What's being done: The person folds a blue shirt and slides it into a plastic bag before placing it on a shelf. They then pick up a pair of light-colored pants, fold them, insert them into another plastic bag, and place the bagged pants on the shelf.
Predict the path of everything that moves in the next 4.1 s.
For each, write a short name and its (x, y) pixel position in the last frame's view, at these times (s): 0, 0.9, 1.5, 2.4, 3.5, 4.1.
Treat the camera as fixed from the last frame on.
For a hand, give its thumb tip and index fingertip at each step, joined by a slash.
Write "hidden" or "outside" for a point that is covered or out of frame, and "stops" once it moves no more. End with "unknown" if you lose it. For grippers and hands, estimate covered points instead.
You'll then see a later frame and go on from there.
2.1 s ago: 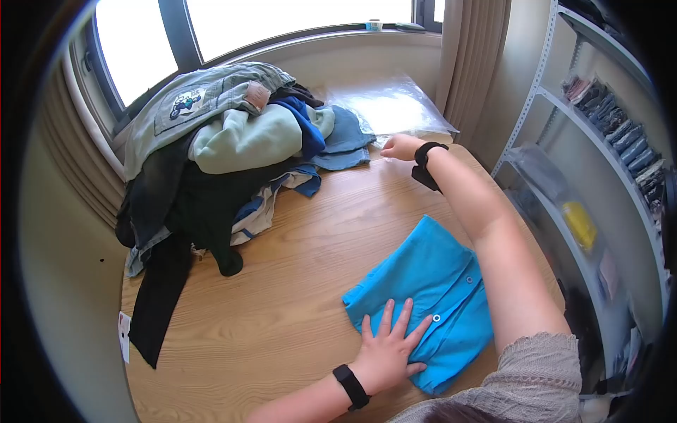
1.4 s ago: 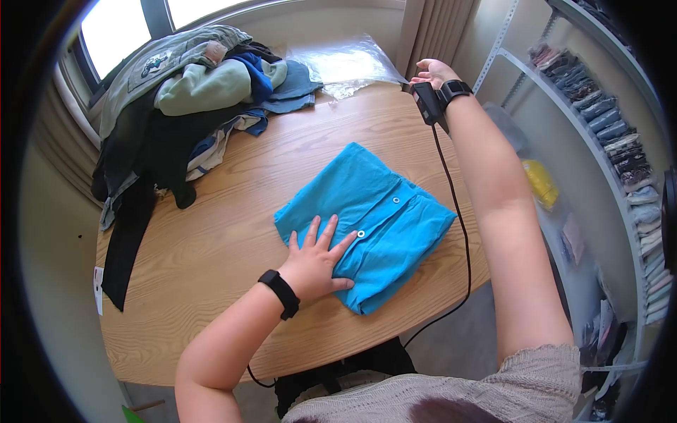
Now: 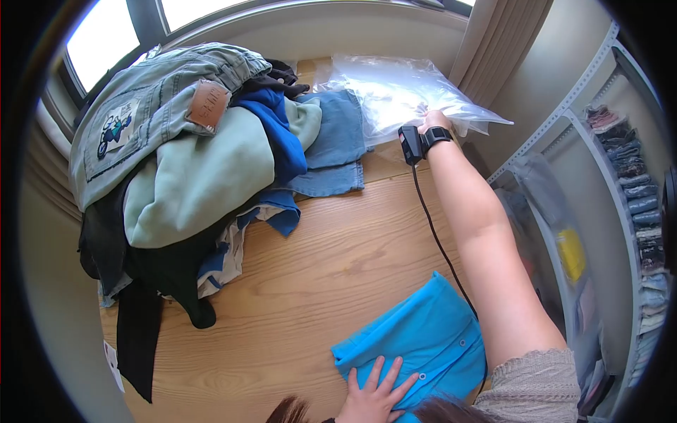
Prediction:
blue shirt: (418, 344) (429, 413) outside outside stops
stack of clear plastic bags: (402, 95) (384, 258) (363, 273) stops
single clear plastic bag: hidden hidden hidden hidden (404, 373) (407, 352)
left hand: (401, 412)/(410, 381) outside outside outside (351, 402)/(334, 377) outside/(350, 408)
right hand: (430, 109)/(430, 110) (278, 326)/(282, 307) outside/(474, 419) (452, 366)/(452, 358) (409, 334)/(401, 315) (415, 286)/(406, 276)

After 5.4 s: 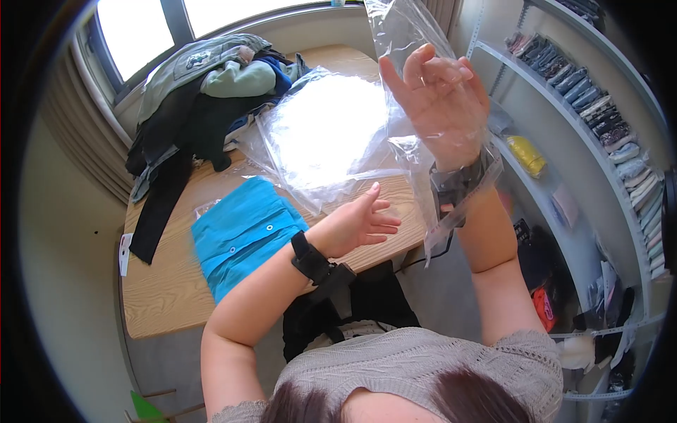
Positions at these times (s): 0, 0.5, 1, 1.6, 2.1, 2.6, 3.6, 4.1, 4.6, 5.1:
blue shirt: (249, 235) (249, 235) (255, 241) (249, 261) (238, 266) (236, 263) (281, 265) (281, 274) (289, 275) (286, 281)
single clear plastic bag: (434, 127) (434, 195) (423, 171) (334, 123) (377, 138) (395, 159) (375, 178) stops
left hand: (374, 185)/(389, 208) (290, 242)/(305, 233) (207, 270)/(201, 269) (205, 286)/(214, 279) (200, 296)/(203, 286) (199, 289)/(198, 276) (265, 317)/(284, 304) (272, 322)/(276, 295) (253, 295)/(248, 275) (246, 297)/(247, 288)
right hand: (465, 60)/(469, 83) (476, 86)/(479, 84) (499, 124)/(497, 135) (306, 32)/(278, 26) (429, 115)/(427, 105) (467, 192)/(464, 181) (341, 224)/(313, 247) (328, 249)/(316, 252) (319, 259)/(311, 254) (308, 280)/(302, 271)

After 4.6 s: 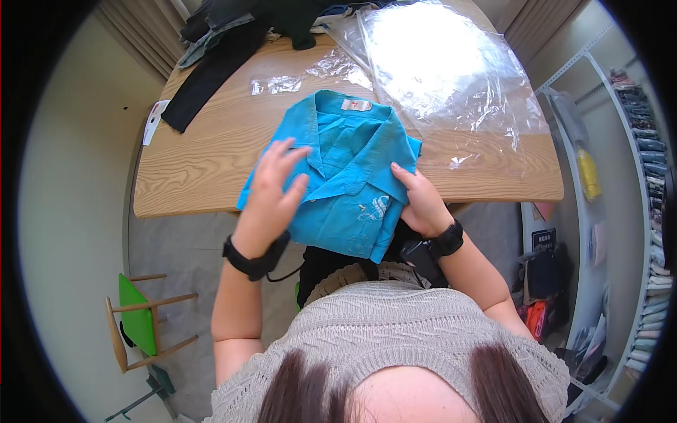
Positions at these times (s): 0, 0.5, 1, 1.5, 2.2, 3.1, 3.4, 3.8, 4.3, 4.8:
blue shirt: (336, 174) (333, 179) (360, 153) (366, 157) (565, 232) (503, 207) (486, 206) (497, 211) (496, 142) (463, 129)
single clear plastic bag: (471, 111) (471, 111) (471, 111) (471, 111) (482, 112) (480, 112) (490, 114) (499, 115) (502, 128) (474, 129)
left hand: (301, 177)/(305, 151) (287, 179)/(288, 171) (338, 193)/(347, 153) (377, 227)/(381, 204) (453, 168)/(467, 156) (435, 133)/(466, 119) (444, 136)/(478, 117) (473, 156)/(509, 136) (485, 197)/(536, 188) (461, 181)/(503, 165)
right hand: (393, 164)/(380, 157) (373, 182)/(364, 171) (368, 168)/(362, 160) (375, 187)/(361, 176) (563, 251)/(566, 237) (507, 236)/(510, 224) (501, 233)/(499, 217) (509, 213)/(498, 195) (510, 168)/(507, 153) (490, 133)/(500, 112)

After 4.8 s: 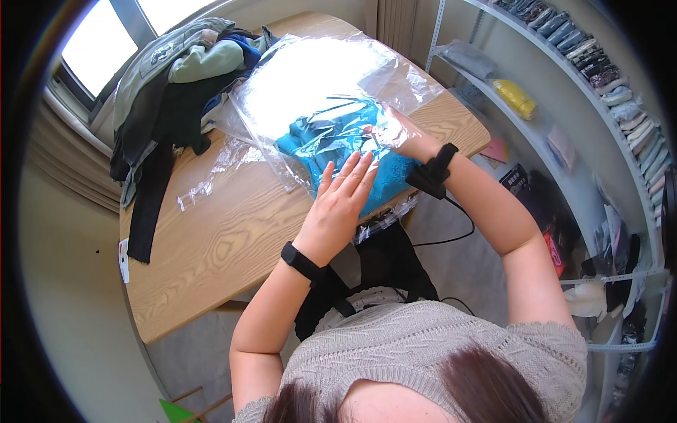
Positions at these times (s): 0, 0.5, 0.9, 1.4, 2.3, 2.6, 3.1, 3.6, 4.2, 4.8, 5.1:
blue shirt: (344, 148) (339, 150) (338, 153) (312, 157) (303, 174) (295, 168) (263, 168) (242, 182) (251, 188) (257, 186) (248, 188)
single clear plastic bag: (341, 148) (341, 154) (340, 163) (316, 164) (319, 181) (311, 175) (276, 181) (264, 196) (267, 198) (271, 201) (266, 197)
left hand: (349, 200)/(375, 164) (328, 227)/(350, 196) (325, 238)/(319, 243) (314, 229)/(307, 237) (230, 175)/(245, 178) (230, 179)/(252, 183) (304, 251)/(308, 269) (289, 268)/(292, 285) (309, 275)/(314, 287) (312, 274)/(315, 287) (304, 274)/(307, 285)
right hand: (367, 136)/(370, 110) (344, 232)/(324, 197) (329, 211)/(314, 188) (344, 196)/(315, 208) (361, 213)/(326, 215) (347, 192)/(312, 202) (304, 196)/(270, 205) (274, 207)/(246, 189) (242, 158)/(236, 145) (251, 147)/(258, 132) (242, 183)/(238, 159)

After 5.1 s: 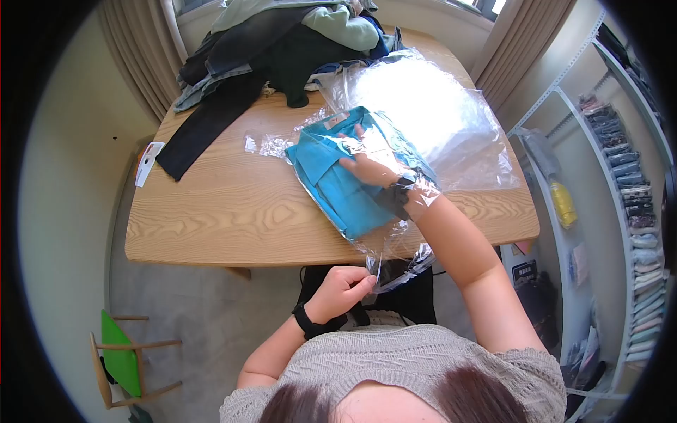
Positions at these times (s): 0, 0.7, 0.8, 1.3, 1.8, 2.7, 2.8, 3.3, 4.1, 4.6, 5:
blue shirt: (354, 172) (359, 180) (361, 177) (369, 185) (375, 182) (346, 98) (354, 75) (365, 190) (362, 193) stops
single clear plastic bag: (365, 190) (365, 195) (368, 194) (370, 216) (375, 214) (355, 79) (360, 71) (371, 218) (368, 199) (368, 198) (361, 194)
left hand: (374, 280)/(366, 290) (375, 295)/(365, 300) (374, 298)/(362, 302) (268, 273)/(275, 285) (306, 228)/(306, 244) (231, 38)/(239, 41) (233, 45)/(247, 51) (277, 245)/(283, 247) (299, 240)/(306, 248) (295, 228)/(292, 240) (285, 232)/(285, 235)
right hand: (340, 162)/(343, 136) (367, 243)/(344, 214) (364, 233)/(340, 207) (437, 228)/(431, 234) (427, 221)/(428, 234) (462, 36)/(450, 39) (481, 49)/(462, 48) (455, 236)/(447, 242) (440, 231)/(431, 235) (448, 216)/(446, 220) unknown

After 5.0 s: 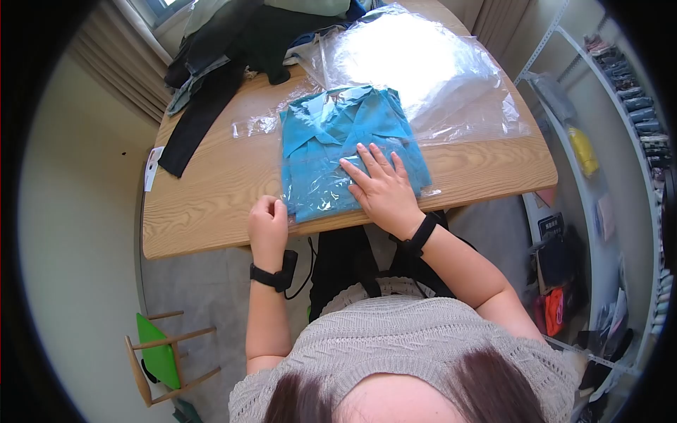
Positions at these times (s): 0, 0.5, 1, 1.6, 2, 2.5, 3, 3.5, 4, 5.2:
left hand: (277, 202)/(279, 204) (350, 193)/(342, 151) unknown

